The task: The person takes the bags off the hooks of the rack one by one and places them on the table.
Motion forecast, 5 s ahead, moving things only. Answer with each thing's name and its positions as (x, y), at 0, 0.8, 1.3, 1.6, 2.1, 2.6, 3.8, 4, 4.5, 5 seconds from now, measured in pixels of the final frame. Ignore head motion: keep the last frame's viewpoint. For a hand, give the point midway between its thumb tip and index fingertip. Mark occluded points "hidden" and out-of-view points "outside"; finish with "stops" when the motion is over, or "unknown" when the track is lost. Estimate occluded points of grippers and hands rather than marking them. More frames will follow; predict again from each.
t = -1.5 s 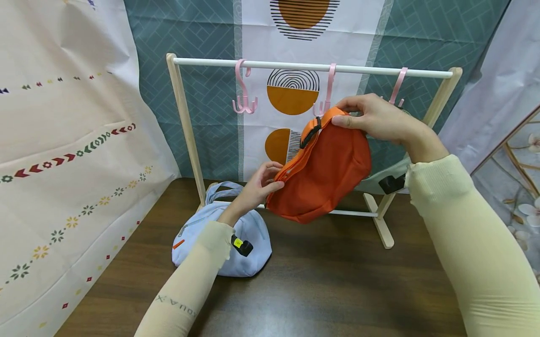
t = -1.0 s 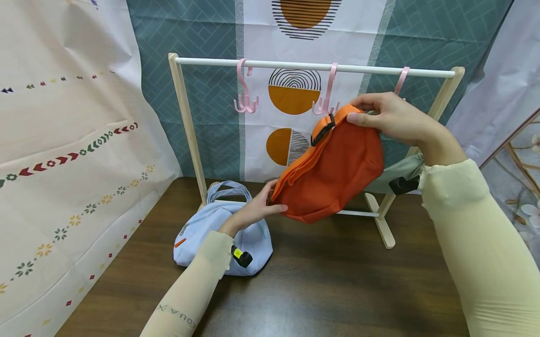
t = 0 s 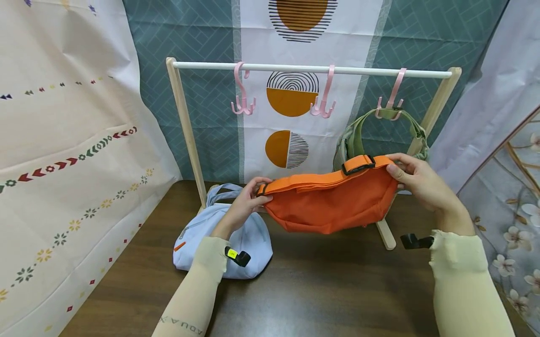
orange waist bag: (331, 199) (327, 219) (324, 225) (323, 229) stops
left hand: (269, 190) (272, 198) (270, 202) (270, 205) (272, 207) (273, 209) (274, 217) (274, 218) (275, 213) (278, 200)
right hand: (381, 164) (380, 198) (374, 206) (373, 209) (369, 209) (365, 211) (359, 219) (359, 220) (367, 213) (363, 208)

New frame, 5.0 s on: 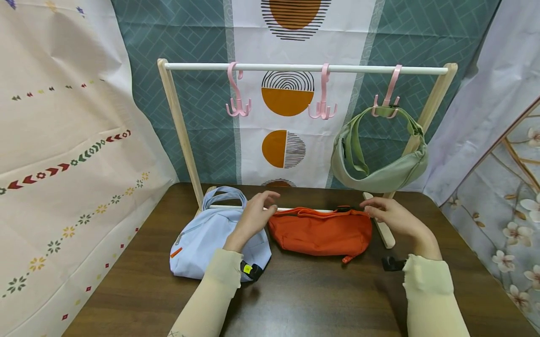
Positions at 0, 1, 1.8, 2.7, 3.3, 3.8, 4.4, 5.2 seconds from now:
left hand: (275, 201) (289, 191) (300, 189) (312, 178) (323, 165) (331, 160) stops
right hand: (361, 207) (377, 179) (388, 162) (393, 145) (401, 120) (405, 85) (393, 66) (385, 70)

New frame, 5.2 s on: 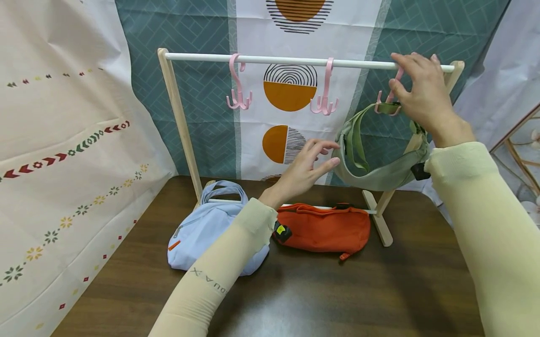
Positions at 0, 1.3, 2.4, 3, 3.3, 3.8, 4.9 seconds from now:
green crescent shoulder bag: (382, 177) (382, 177) (383, 179) (375, 184) (371, 185) (365, 179) (359, 179)
left hand: (336, 154) (363, 117) (363, 117) (357, 118) (358, 114) (370, 102) (362, 102)

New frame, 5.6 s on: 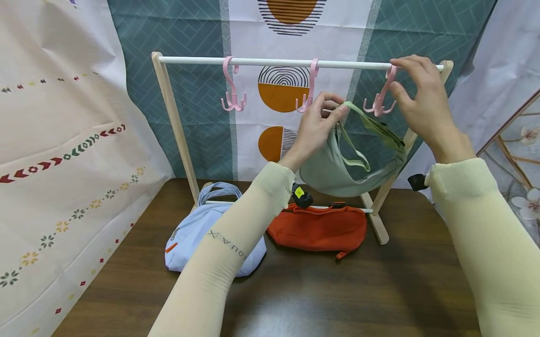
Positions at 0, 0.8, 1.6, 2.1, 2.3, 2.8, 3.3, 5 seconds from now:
green crescent shoulder bag: (343, 180) (346, 181) (368, 185) (393, 206) (402, 218) (415, 242) (423, 256) (419, 245)
left hand: (343, 105) (327, 98) (325, 118) (346, 160) (358, 179) (371, 202) (380, 214) (386, 218)
right hand: (391, 71) (407, 122) (419, 131) (439, 144) (448, 155) (459, 183) (464, 203) unknown

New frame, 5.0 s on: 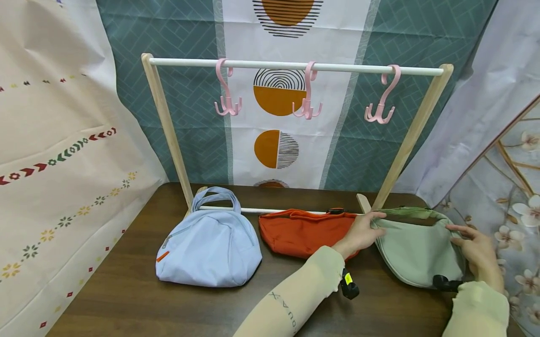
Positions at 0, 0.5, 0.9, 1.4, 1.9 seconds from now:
left hand: (384, 224) (398, 240) (409, 261) (404, 265) unknown

